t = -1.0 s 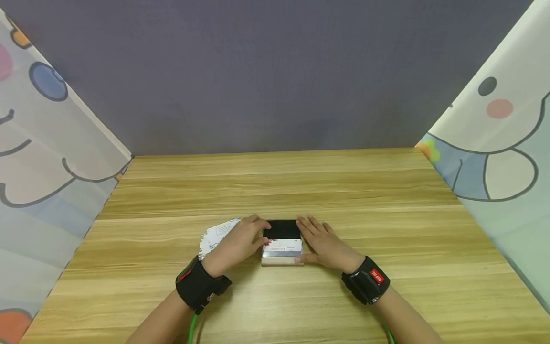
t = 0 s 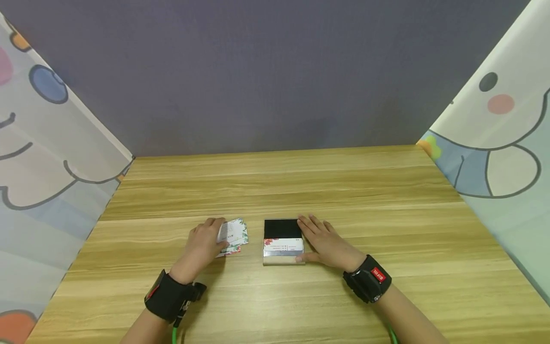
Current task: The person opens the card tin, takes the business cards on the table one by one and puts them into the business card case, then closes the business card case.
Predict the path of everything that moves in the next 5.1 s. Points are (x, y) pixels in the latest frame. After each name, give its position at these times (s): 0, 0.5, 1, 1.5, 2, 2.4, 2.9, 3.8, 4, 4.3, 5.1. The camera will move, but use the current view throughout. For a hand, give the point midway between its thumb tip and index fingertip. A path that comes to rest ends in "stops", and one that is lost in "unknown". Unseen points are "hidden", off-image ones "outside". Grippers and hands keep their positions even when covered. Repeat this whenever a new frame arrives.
white business card with green leaf edges: (230, 232) (230, 232) (230, 231) (233, 232) (244, 224) (258, 224) (279, 227) (283, 238) (283, 240) (284, 243) (285, 246)
left hand: (222, 236) (222, 236) (221, 234) (221, 230) (234, 222) (249, 221) (272, 222) (281, 233) (281, 235) (281, 239) (281, 246)

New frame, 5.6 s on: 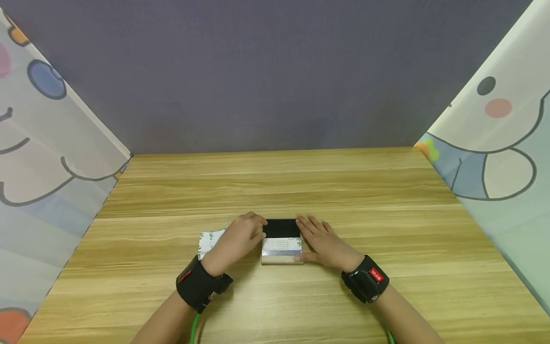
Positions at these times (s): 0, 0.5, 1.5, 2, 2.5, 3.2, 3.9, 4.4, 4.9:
white business card with leafy border: (218, 236) (234, 235) (230, 235) (230, 233) (232, 231) (251, 225) (277, 227) (282, 234) (282, 239)
left hand: (264, 234) (228, 233) (219, 241) (218, 238) (217, 230) (239, 222) (269, 223) (277, 230) (276, 235)

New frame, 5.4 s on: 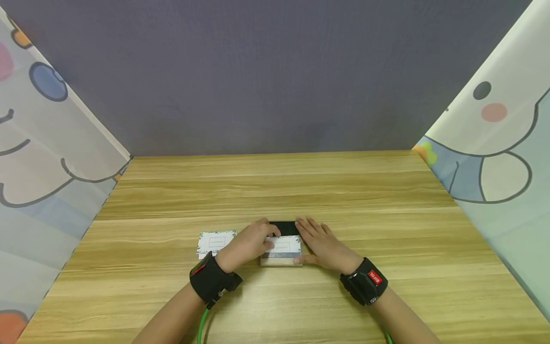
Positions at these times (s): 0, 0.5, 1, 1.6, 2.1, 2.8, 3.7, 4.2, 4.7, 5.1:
white business card with green floral border: (217, 241) (217, 241) (217, 241) (223, 241) (220, 242) (218, 239) (238, 234) (258, 231) (277, 233) (281, 236)
left hand: (276, 246) (278, 250) (261, 240) (214, 242) (207, 246) (204, 244) (224, 232) (248, 230) (268, 230) (275, 233)

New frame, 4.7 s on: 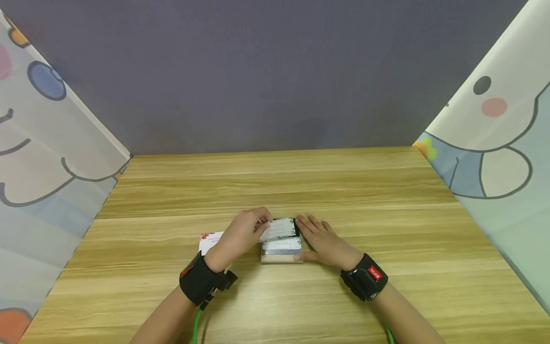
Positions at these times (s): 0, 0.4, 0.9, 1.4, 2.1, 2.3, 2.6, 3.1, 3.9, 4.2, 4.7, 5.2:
white business card with green floral border: (277, 230) (281, 233) (281, 236) (282, 237) (281, 241) stops
left hand: (269, 228) (276, 231) (278, 231) (278, 233) (277, 243) (276, 245) (277, 247) (256, 238) (212, 245) (210, 244) (211, 246) (212, 248)

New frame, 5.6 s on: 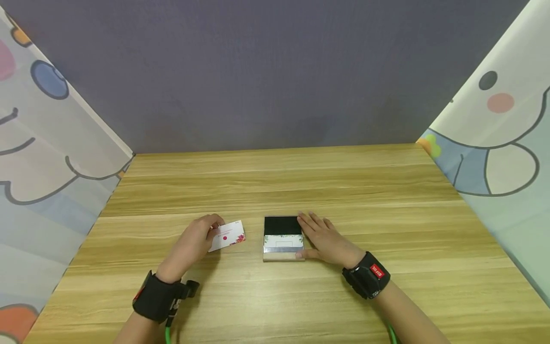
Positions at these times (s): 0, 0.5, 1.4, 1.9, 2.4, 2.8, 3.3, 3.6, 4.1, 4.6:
white business card with red flowers: (226, 235) (249, 224) (284, 229) (283, 236) (283, 238) stops
left hand: (215, 232) (239, 221) (278, 225) (278, 229) (278, 235) (281, 243) (277, 237) (263, 226) (266, 225) (267, 235)

